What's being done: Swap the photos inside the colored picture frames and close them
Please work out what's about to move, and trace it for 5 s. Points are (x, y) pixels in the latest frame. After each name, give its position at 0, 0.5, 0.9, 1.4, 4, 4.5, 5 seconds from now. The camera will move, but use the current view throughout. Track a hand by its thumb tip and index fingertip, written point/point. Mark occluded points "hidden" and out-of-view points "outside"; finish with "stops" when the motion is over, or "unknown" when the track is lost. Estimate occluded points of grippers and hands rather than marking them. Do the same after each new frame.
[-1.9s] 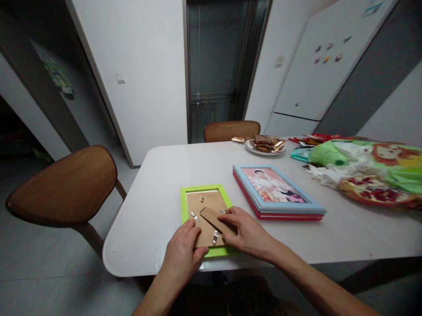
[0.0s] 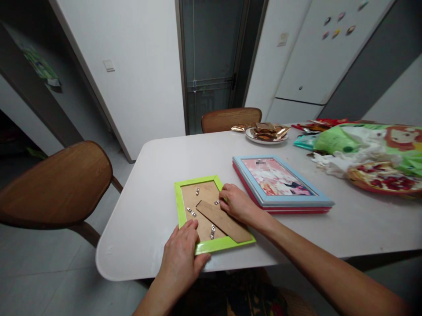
lime green picture frame: (209, 213) (207, 215) (204, 215) (203, 216) (291, 169) (198, 160) (193, 162)
light blue picture frame: (278, 179) (278, 179) (278, 179) (278, 179) (329, 200) (205, 180) (200, 187)
red picture frame: (278, 209) (278, 209) (278, 209) (278, 209) (301, 206) (204, 186) (199, 190)
photo of girl in yellow dress: hidden hidden hidden hidden (313, 169) (201, 158) (193, 159)
left hand: (205, 255)/(202, 235) (204, 255)/(202, 234) (204, 257)/(202, 233) (204, 257)/(201, 228) (264, 184)/(263, 182) unknown
right hand: (220, 199)/(220, 203) (203, 195)/(199, 194) (195, 185)/(198, 187) (188, 213)/(191, 217) (300, 178)/(290, 176) (214, 166)/(213, 164) (226, 168)/(228, 160)

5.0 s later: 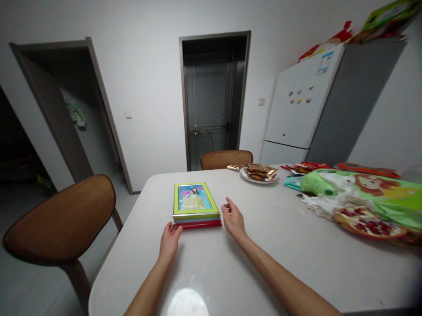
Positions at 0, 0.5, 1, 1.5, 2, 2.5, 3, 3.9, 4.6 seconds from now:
lime green picture frame: (194, 199) (194, 199) (194, 199) (194, 199) (194, 199) (196, 209) (236, 286) (211, 276) (207, 275)
brown backing board of green frame: hidden hidden hidden hidden hidden hidden (233, 284) (209, 274) (205, 273)
photo of girl in yellow dress: (194, 198) (194, 198) (194, 198) (194, 198) (194, 198) (197, 208) hidden hidden hidden
left hand: (182, 223)/(177, 223) (189, 200)/(188, 211) (199, 184)/(176, 160) (180, 182)/(189, 194) (178, 187)/(190, 210) (189, 217)/(192, 215) outside/(253, 302) (200, 302)/(192, 267) (181, 285)/(178, 255)
right hand: (222, 207)/(224, 200) (190, 201)/(187, 204) (200, 188)/(210, 158) (204, 185)/(199, 200) (196, 188)/(196, 208) (196, 233)/(194, 223) (254, 250)/(240, 239) (229, 264)/(221, 250) (186, 275)/(188, 279)

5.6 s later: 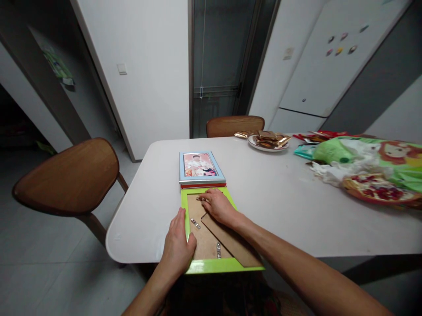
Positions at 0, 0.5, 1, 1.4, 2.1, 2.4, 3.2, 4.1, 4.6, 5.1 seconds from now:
lime green picture frame: (213, 226) (214, 225) (218, 229) (218, 225) (235, 229) (233, 226) (229, 226) stops
brown backing board of green frame: (211, 226) (211, 226) (213, 220) (162, 225) (159, 228) stops
photo of girl in yellow dress: hidden hidden hidden (217, 224) (223, 217) (194, 215) (191, 225) (235, 225) (229, 223) (224, 225)
left hand: (188, 234)/(184, 209) (189, 233)/(184, 209) (196, 223)/(192, 213) (153, 220)/(153, 215) (254, 260)/(255, 221) (190, 233)/(186, 208) (186, 255)/(188, 227) (209, 244)/(201, 218) (218, 264)/(217, 236) (165, 264)/(166, 234)
right hand: (204, 202)/(198, 199) (214, 247)/(210, 244) (217, 228)/(209, 216) (231, 214)/(230, 200) (242, 207)/(241, 187) (246, 210)/(244, 194) (214, 217)/(211, 198) (244, 209)/(234, 197) (239, 205)/(231, 198) (216, 214)/(215, 205)

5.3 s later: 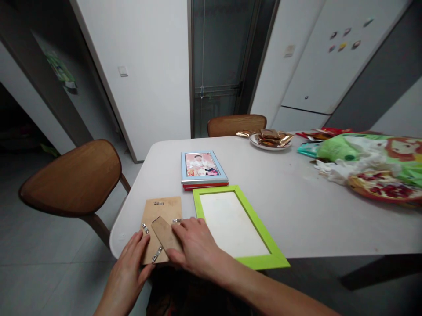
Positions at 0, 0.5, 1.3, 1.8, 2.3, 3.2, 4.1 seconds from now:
brown backing board of green frame: (162, 228) (215, 226) (230, 224) stops
left hand: (148, 260)/(149, 237) (205, 261)/(206, 240) (233, 273)/(225, 245) (230, 272)/(222, 246) (227, 272)/(223, 253) (226, 274)/(222, 261) (224, 274)/(222, 261)
right hand: (172, 250)/(174, 229) (238, 248)/(220, 226) (249, 221)/(241, 215) (247, 214)/(242, 215) (249, 216)/(245, 219) (216, 211)/(213, 211) (241, 244)/(230, 247)

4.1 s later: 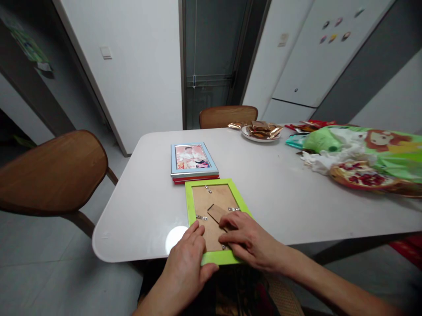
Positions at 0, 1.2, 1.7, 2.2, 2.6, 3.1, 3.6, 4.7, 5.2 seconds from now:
lime green picture frame: (219, 218) (291, 190) (276, 184) (273, 188) stops
light blue picture frame: (193, 158) (193, 158) (193, 158) (191, 156) (191, 169) (231, 222) (210, 223) stops
brown backing board of green frame: (218, 217) (242, 192) hidden hidden hidden hidden hidden hidden hidden
brown backing board of blue frame: hidden hidden hidden hidden hidden (231, 221) (210, 222) (209, 216) (209, 216)
photo of girl in yellow dress: hidden (292, 187) (275, 183) (273, 187) stops
pink portrait photo: (192, 157) (192, 157) (192, 157) (190, 155) (191, 168) hidden hidden hidden hidden
left hand: (211, 266)/(210, 253) (287, 220)/(250, 183) (264, 211)/(256, 191) (203, 182)/(199, 180) (186, 181)/(186, 176) (236, 273)/(249, 250) (215, 271)/(221, 250) (208, 265)/(205, 255) (207, 262)/(203, 254)
right hand: (229, 236)/(218, 239) (291, 194)/(282, 182) (288, 179)/(281, 173) (204, 175)/(203, 164) (192, 192)/(189, 183) (258, 205)/(240, 193) (232, 215)/(226, 199) (189, 215)/(190, 218) (215, 246)/(210, 247)

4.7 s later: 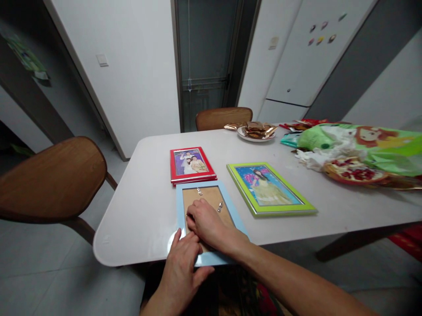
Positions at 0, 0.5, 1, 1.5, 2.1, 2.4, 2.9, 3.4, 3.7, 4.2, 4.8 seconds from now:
light blue picture frame: (208, 221) (210, 221) (215, 218) (213, 220) (213, 223) (213, 223) (213, 219) (229, 223) (223, 219) (219, 223) (219, 223)
brown backing board of blue frame: (208, 218) (208, 218) (208, 218) (208, 218) (206, 212) (178, 220) (154, 227) (145, 218) stops
pink portrait photo: hidden hidden hidden hidden hidden hidden hidden hidden (183, 213) (177, 222) (177, 204)
cream printed paper insert: hidden hidden hidden hidden hidden (214, 217) (214, 217) (217, 211) (212, 212) (203, 215) (190, 219)
left hand: (209, 265)/(205, 256) (208, 263)/(203, 255) (209, 268)/(199, 250) (206, 260)/(202, 254) (199, 243)/(189, 218) (160, 222)/(151, 209) (139, 229)/(131, 215) (234, 248)/(235, 215) (171, 231)/(161, 208) (163, 248)/(159, 234) (170, 218)/(169, 203)
right hand: (188, 217)/(189, 220) (214, 246)/(210, 248) (201, 192)/(203, 193) (201, 195)/(199, 190) (211, 220)/(205, 207) (207, 210)/(203, 197) (232, 205)/(229, 190) (232, 199)/(233, 174) (234, 203)/(231, 189) (216, 209)/(212, 193) (195, 203)/(189, 197)

